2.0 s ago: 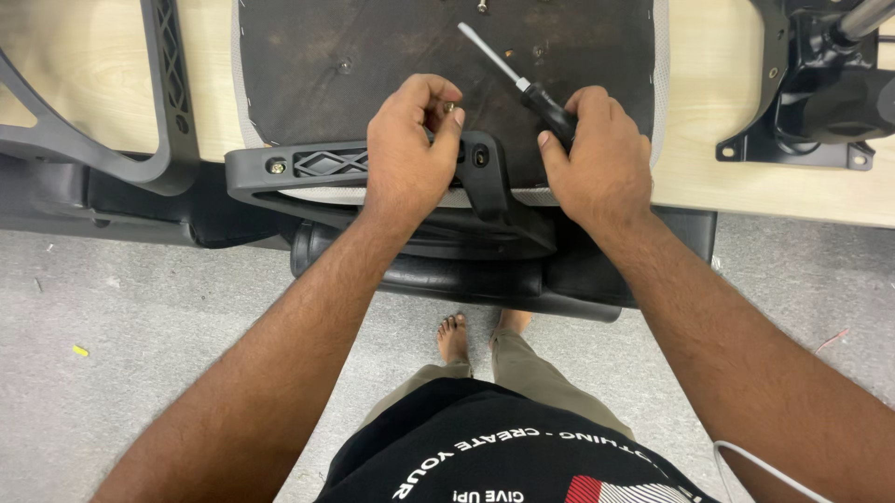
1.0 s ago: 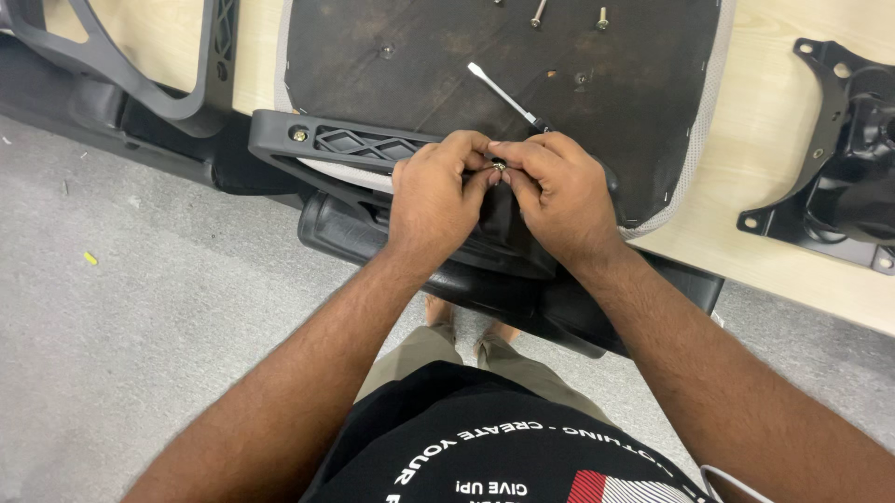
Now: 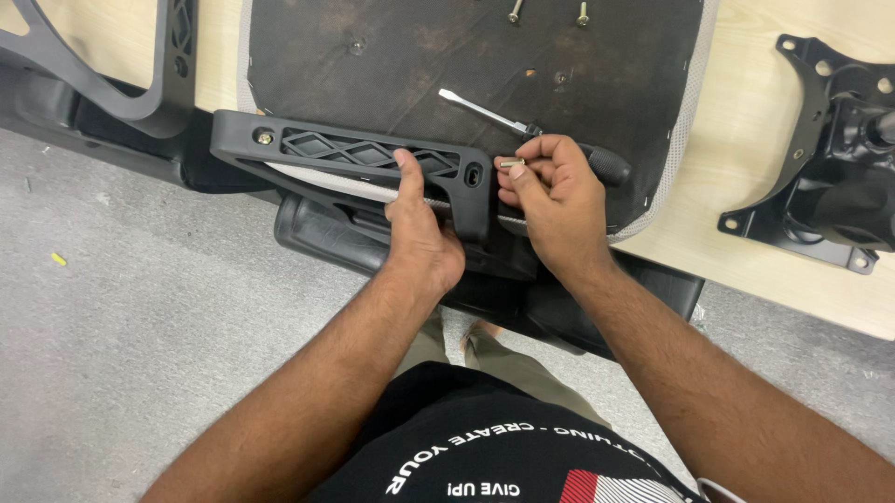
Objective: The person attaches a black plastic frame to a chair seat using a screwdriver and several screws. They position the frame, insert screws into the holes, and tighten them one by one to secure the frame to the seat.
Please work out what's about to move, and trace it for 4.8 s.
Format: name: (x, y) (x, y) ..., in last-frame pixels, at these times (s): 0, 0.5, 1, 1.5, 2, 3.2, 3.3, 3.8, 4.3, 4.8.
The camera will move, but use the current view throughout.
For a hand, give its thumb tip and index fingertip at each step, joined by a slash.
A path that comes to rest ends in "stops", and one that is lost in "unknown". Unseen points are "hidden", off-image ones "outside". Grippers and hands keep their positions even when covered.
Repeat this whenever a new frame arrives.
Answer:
brass-coloured screw: (512, 163) (507, 169) (520, 160) (511, 166) (519, 154) (483, 159) (486, 159) (479, 168) (474, 171) hidden
left hand: (397, 154)/(423, 177) (465, 199)/(461, 191) (437, 186)/(420, 182) (432, 182)/(424, 193) (489, 254)/(402, 188) (491, 233)/(400, 186) (490, 234)/(400, 187) (496, 236)/(405, 185) (499, 236)/(406, 187) (501, 239)/(420, 183)
right hand: (518, 162)/(518, 153) (512, 171)/(510, 162) (525, 162)/(523, 154) (514, 168)/(510, 159) (522, 156)/(518, 148) (484, 166)/(485, 152) (486, 167)/(485, 154) (482, 175)/(482, 166) (480, 177)/(482, 170) (482, 179)/(492, 174)

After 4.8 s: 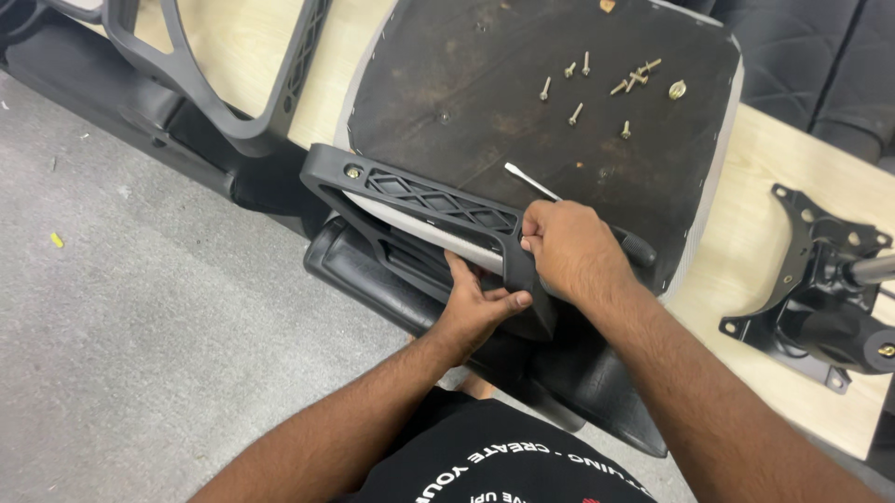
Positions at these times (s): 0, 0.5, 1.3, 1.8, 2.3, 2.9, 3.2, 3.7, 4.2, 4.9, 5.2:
black-handled screwdriver: (566, 204) (566, 204) (566, 204) (566, 204) (566, 204) (598, 222) (643, 253) (661, 261) (631, 243) (627, 246) (617, 247)
black plastic armrest frame: (436, 203) (435, 198) (420, 189) (428, 187) (434, 199) (434, 192) (435, 188) stops
left hand: (529, 293)/(461, 233) (528, 293)/(450, 244) (516, 219)/(516, 206) (531, 227)/(522, 208) (536, 238)/(530, 210) (532, 234)/(529, 208) (535, 230)/(529, 206) stops
right hand: (524, 239)/(532, 237) (524, 232)/(538, 229) (529, 221)/(547, 214) (537, 228)/(553, 229) (546, 227)/(551, 228) (620, 255)/(635, 225) (660, 255)/(707, 229) (663, 209)/(740, 159) (632, 187)/(693, 126) (619, 181)/(677, 126) (636, 172)/(662, 117)

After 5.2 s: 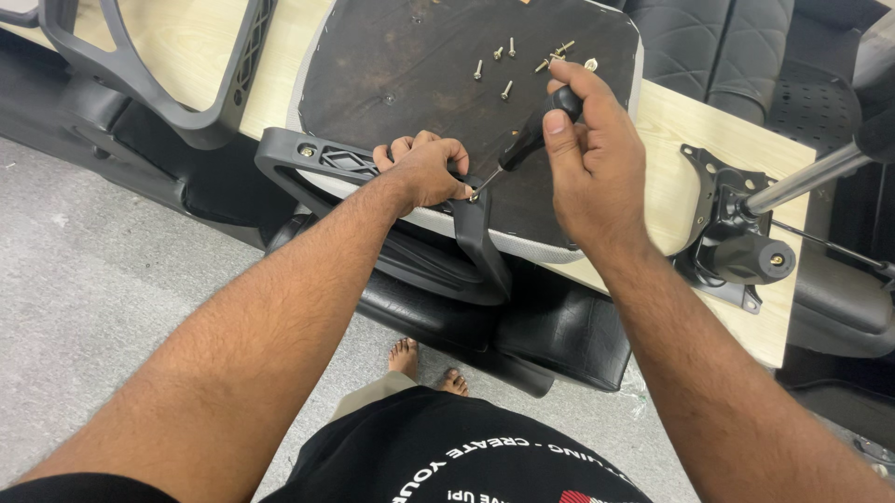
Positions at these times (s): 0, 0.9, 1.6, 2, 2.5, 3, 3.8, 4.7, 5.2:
black-handled screwdriver: (520, 149) (502, 172) (489, 150) (500, 187) (490, 180) (509, 166) (536, 170) (577, 224) (601, 227)
left hand: (474, 199)/(467, 183) (474, 201)/(467, 186) (476, 215)/(476, 196) (477, 215)/(480, 199) (477, 217)/(477, 199) (475, 216)/(476, 199) (475, 218)/(477, 199) (473, 212)/(475, 202) (476, 204)/(477, 193)
right hand: (543, 120)/(556, 70) (525, 151)/(511, 123) (469, 138)/(473, 129) (503, 161)/(519, 129) (504, 167)/(489, 118) (530, 151)/(513, 111) (478, 149)/(500, 126) (539, 170)/(557, 131) (532, 177)/(546, 138)

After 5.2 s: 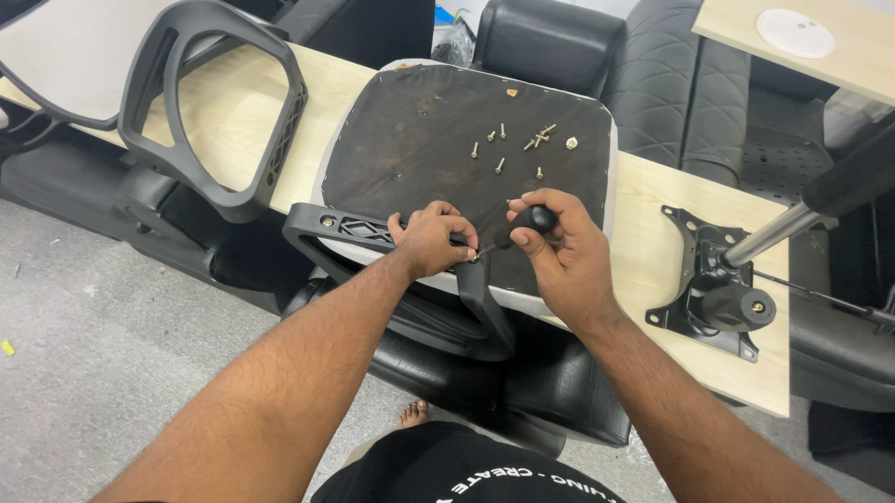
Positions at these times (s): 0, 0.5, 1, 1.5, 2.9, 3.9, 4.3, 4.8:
black-handled screwdriver: (509, 236) (512, 234) (519, 231) (513, 237) (526, 228) (520, 222) (515, 225) (501, 232)
right hand: (515, 232)/(524, 200) (520, 229)/(532, 198) (530, 221)/(541, 190) (519, 224)/(531, 190) (530, 204)/(557, 190) (520, 183)/(548, 181) (536, 211)/(529, 192) (506, 213)/(519, 205)

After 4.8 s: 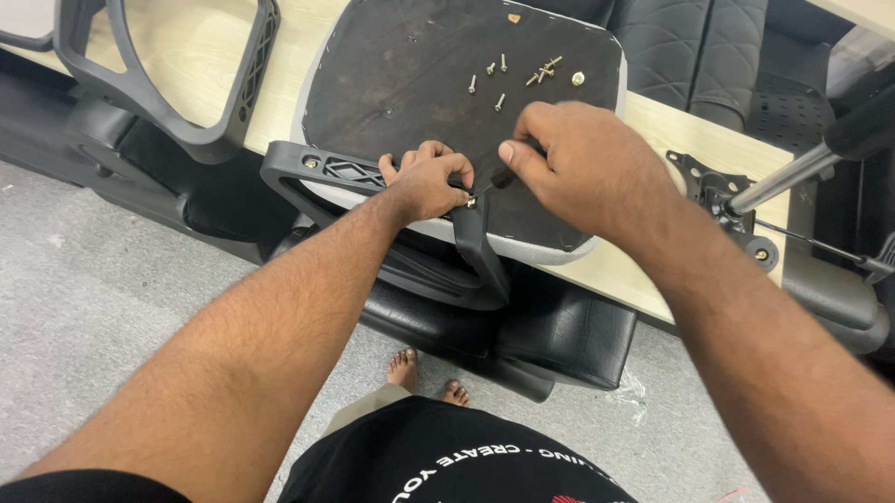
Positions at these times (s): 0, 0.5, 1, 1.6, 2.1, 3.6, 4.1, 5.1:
black-handled screwdriver: (505, 175) (504, 162) (507, 185) (503, 183) (484, 189) (464, 189) (463, 193) (469, 188)
left hand: (466, 206)/(468, 191) (464, 214)/(469, 195) (467, 212)/(471, 202) (469, 220)/(471, 203) (466, 221)/(469, 204) (461, 220)/(464, 207) stops
right hand: (511, 152)/(525, 145) (498, 123)/(534, 123) (522, 178)/(531, 161) (518, 185)/(520, 156) (495, 168)/(531, 172) (474, 187)/(500, 161) (467, 188)/(509, 183) (476, 190)/(504, 165)

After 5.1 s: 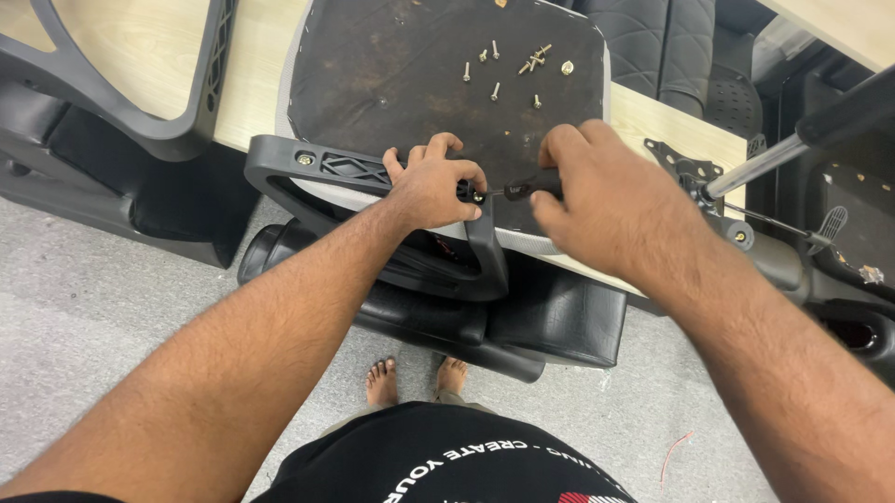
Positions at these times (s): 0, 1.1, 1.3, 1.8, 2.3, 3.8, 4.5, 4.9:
black-handled screwdriver: (524, 187) (546, 180) (549, 183) (565, 179) (553, 175) (579, 160) (586, 194) (565, 201)
black plastic armrest frame: (386, 175) (384, 177) (386, 179) (387, 179) (388, 181) (403, 167) stops
left hand: (473, 220)/(478, 197) (475, 207)/(476, 201) (472, 207)/(476, 199) (480, 206)/(481, 197) (480, 208)/(483, 195) (487, 203)/(493, 192) stops
right hand: (537, 190)/(558, 164) (568, 188)/(573, 166) (571, 197)/(574, 170) (579, 190)/(583, 155) (568, 147)/(596, 152) (605, 149)/(599, 130) (622, 200)/(622, 177) (579, 232)/(590, 210)

